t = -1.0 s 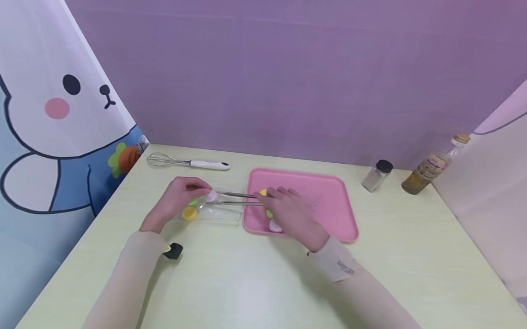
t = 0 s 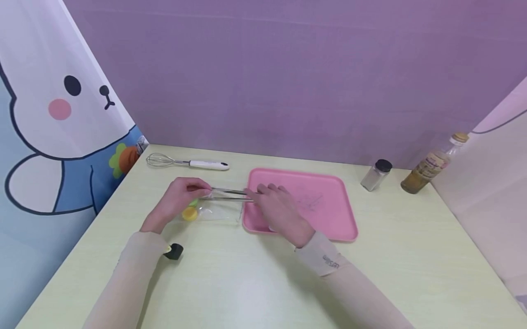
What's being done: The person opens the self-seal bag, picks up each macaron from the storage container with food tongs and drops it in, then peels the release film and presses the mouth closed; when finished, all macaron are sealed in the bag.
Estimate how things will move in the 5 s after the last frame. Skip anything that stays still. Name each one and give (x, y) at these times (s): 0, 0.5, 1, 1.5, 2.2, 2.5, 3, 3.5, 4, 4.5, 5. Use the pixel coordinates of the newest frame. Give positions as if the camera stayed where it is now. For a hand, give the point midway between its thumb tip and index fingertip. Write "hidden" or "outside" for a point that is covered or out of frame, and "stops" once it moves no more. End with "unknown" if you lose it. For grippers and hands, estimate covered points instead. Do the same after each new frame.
metal food tongs: (233, 196) (230, 195) (237, 198) (258, 205) (307, 218) (319, 228) (324, 232) (314, 231) (313, 230) (305, 225) (280, 212)
pale pink macaron: (275, 225) (275, 225) (275, 225) (275, 225) (275, 225) (275, 225) (275, 225) (275, 223) (277, 222) (268, 215) (244, 205)
right hand: (252, 197) (249, 199) (257, 201) (277, 208) (328, 225) (339, 231) (346, 237) (337, 237) (335, 238) (331, 231) (301, 217)

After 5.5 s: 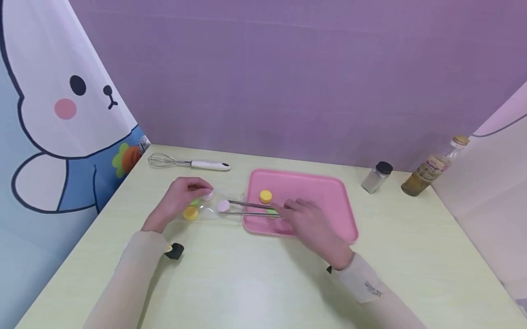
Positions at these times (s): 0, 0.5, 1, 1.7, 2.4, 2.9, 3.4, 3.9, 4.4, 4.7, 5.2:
metal food tongs: (259, 210) (243, 208) (238, 207) (269, 216) (316, 223) (312, 223) (305, 222) (304, 222) (287, 217) (272, 215) (254, 217)
pale pink macaron: (223, 206) (208, 204) (204, 205) stops
green macaron: (272, 211) (272, 211) (272, 211) (272, 211) (272, 211) (272, 211) (273, 210) (271, 211) (253, 208) (236, 208) (219, 213)
right hand: (275, 214) (263, 209) (258, 208) (291, 219) (338, 232) (333, 231) (325, 230) (326, 230) (310, 224) (298, 219) (279, 218)

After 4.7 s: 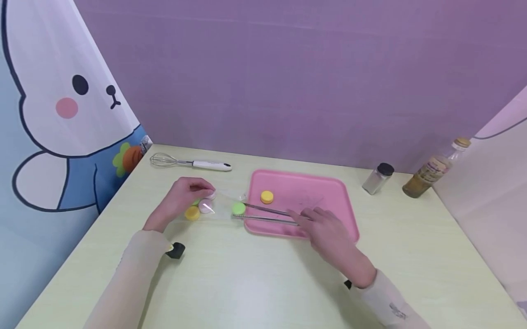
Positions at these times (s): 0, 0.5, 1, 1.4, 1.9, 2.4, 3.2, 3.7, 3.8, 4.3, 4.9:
metal food tongs: (273, 216) (255, 218) (244, 218) (247, 218) (274, 216) (308, 212) (304, 210) (296, 207) (296, 207) (291, 207) (262, 211)
green macaron: (238, 208) (221, 213) (210, 216) stops
yellow macaron: (267, 196) (267, 196) (267, 196) (267, 196) (267, 196) (267, 196) (267, 196) (266, 196) (266, 196) (260, 197) (229, 205)
right hand: (299, 220) (280, 219) (267, 219) (271, 219) (297, 221) (326, 223) (324, 217) (316, 213) (315, 212) (310, 215) (281, 215)

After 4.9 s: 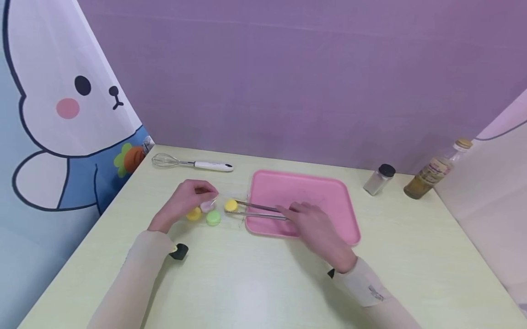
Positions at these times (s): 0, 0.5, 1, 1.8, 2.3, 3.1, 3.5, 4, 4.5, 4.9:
metal food tongs: (263, 211) (251, 207) (256, 207) (330, 220) (392, 226) (406, 231) (409, 233) (419, 242) stops
yellow macaron: (231, 206) (220, 200) stops
left hand: (214, 194) (215, 195) (214, 194) (215, 195) (215, 195) (215, 195) (216, 196) (219, 191) (224, 184) (231, 186)
right hand: (282, 216) (268, 209) (274, 211) (352, 231) (414, 242) (426, 247) (425, 247) (343, 236) (270, 245) (244, 243)

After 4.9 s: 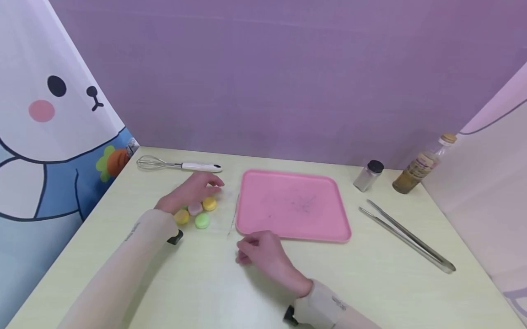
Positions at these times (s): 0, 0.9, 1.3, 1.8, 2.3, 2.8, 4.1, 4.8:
clear self-seal bag: (207, 212) (208, 213) (208, 212) (208, 209) (228, 217) (260, 220) (284, 237) (290, 238)
pale pink macaron: hidden hidden hidden (198, 201) (211, 213) (234, 233) hidden hidden
pale pink macaron: (195, 209) (195, 209) (195, 208) (199, 214) (221, 222) (253, 232) (281, 250) (287, 255)
green macaron: (202, 220) (202, 220) (202, 219) (210, 221) (233, 233) (274, 232) (298, 255) (304, 262)
yellow macaron: (209, 204) (209, 204) (209, 203) (209, 202) (219, 210) (247, 220) (260, 252) (266, 259)
left hand: (220, 187) (224, 190) (221, 187) (213, 180) (211, 185) (226, 200) (255, 225) (262, 229)
right hand: (235, 246) (213, 234) (213, 235) (223, 235) (253, 235) (297, 222) (322, 224) (326, 221)

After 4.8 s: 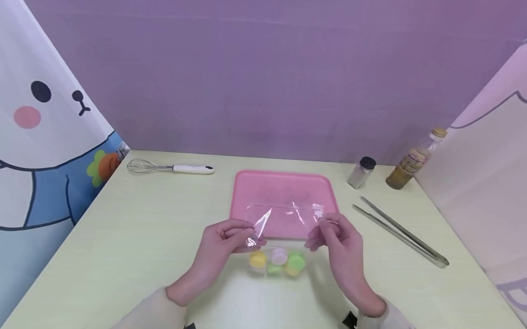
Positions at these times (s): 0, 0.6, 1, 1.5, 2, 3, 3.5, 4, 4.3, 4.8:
clear self-seal bag: (282, 239) (279, 241) (275, 242) (274, 244) (271, 246) (272, 247) stops
right hand: (318, 220) (281, 210) (259, 208) (254, 213) (251, 217) (253, 216) (253, 216) (255, 216) (257, 213) (257, 213)

